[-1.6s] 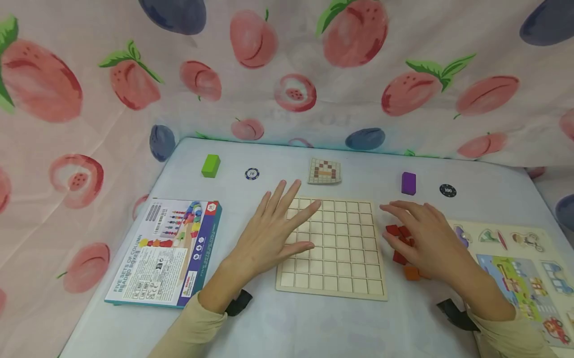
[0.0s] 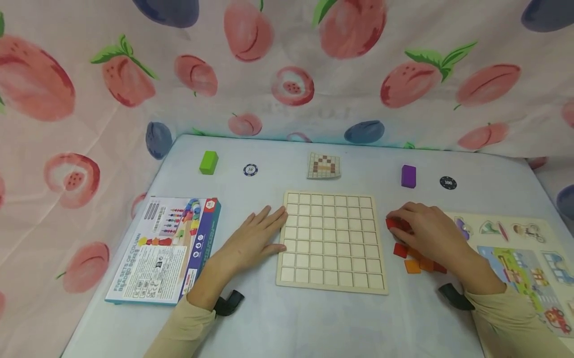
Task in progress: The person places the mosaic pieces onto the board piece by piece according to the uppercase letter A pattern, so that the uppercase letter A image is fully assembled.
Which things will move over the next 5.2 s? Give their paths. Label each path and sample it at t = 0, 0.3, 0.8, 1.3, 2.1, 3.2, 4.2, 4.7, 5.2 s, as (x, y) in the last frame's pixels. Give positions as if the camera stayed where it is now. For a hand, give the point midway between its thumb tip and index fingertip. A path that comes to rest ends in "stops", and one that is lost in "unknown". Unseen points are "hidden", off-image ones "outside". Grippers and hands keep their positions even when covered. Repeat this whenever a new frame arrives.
red square mosaic tile: (392, 224) (392, 223) (391, 222) (362, 208) (328, 199) stops
right hand: (389, 226) (390, 225) (390, 223) (361, 210) (327, 202) (392, 217) (421, 224) stops

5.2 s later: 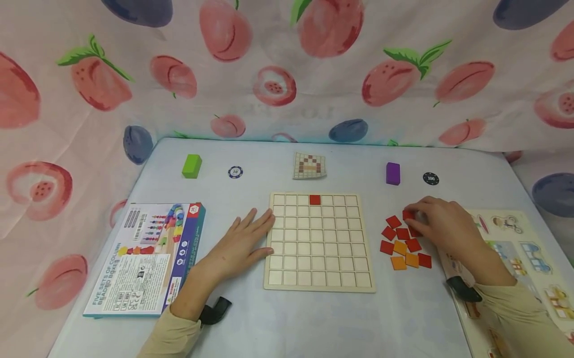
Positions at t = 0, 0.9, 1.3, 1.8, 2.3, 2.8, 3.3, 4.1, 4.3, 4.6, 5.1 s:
red square mosaic tile: (408, 215) (368, 206) (334, 208) (327, 211) stops
red square mosaic tile: (394, 222) (394, 222) (394, 222) (394, 222) (394, 222) (394, 222) (393, 221) (394, 219) (394, 219) (394, 218) (368, 217)
right hand: (407, 219) (367, 209) (333, 211) (326, 212) (342, 213) (373, 219) (392, 221) (394, 223) (394, 223) (394, 221) (368, 219)

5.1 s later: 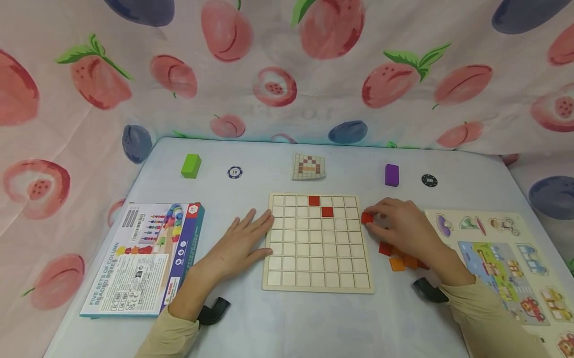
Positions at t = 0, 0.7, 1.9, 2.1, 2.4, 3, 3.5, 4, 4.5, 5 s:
red square mosaic tile: (367, 218) (342, 223) stops
red square mosaic tile: (387, 234) (387, 234) (387, 234) (387, 234) (390, 230) (392, 228) (360, 229) (343, 235) stops
right hand: (367, 220) (342, 225) (378, 230) (385, 232) (386, 231) (390, 230) (359, 232) (341, 235) (342, 239) (359, 237)

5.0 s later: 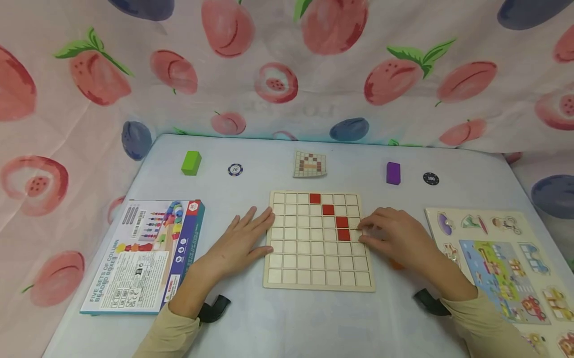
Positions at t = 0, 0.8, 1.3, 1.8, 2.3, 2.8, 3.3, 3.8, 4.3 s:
red square mosaic tile: hidden (405, 232) (404, 232) (385, 235) (346, 248) stops
right hand: (360, 235) (401, 236) (401, 236) (384, 237) (345, 249) (343, 252) (356, 247) (407, 231) (413, 233)

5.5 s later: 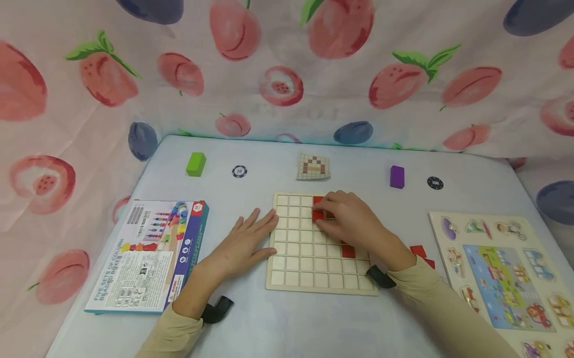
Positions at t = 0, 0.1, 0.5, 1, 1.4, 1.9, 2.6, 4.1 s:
red square mosaic tile: (317, 214) (312, 212) (307, 212) stops
red square mosaic tile: (389, 251) (389, 251) (389, 251) (389, 251) (389, 251) (390, 250) (381, 239) (294, 221)
right hand: (317, 218) (312, 215) (305, 214) (308, 213) (350, 215) (385, 246) (379, 241) (295, 225)

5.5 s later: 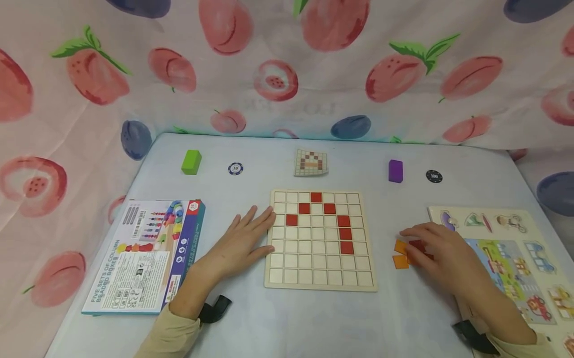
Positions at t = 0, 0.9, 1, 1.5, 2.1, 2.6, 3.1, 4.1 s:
red square mosaic tile: (417, 246) (418, 243) (418, 243) (418, 243) (401, 236) (318, 230) (292, 233) (291, 233)
right hand: (402, 244) (414, 245) (414, 244) (414, 244) (397, 236) (318, 230) (290, 233) (334, 234)

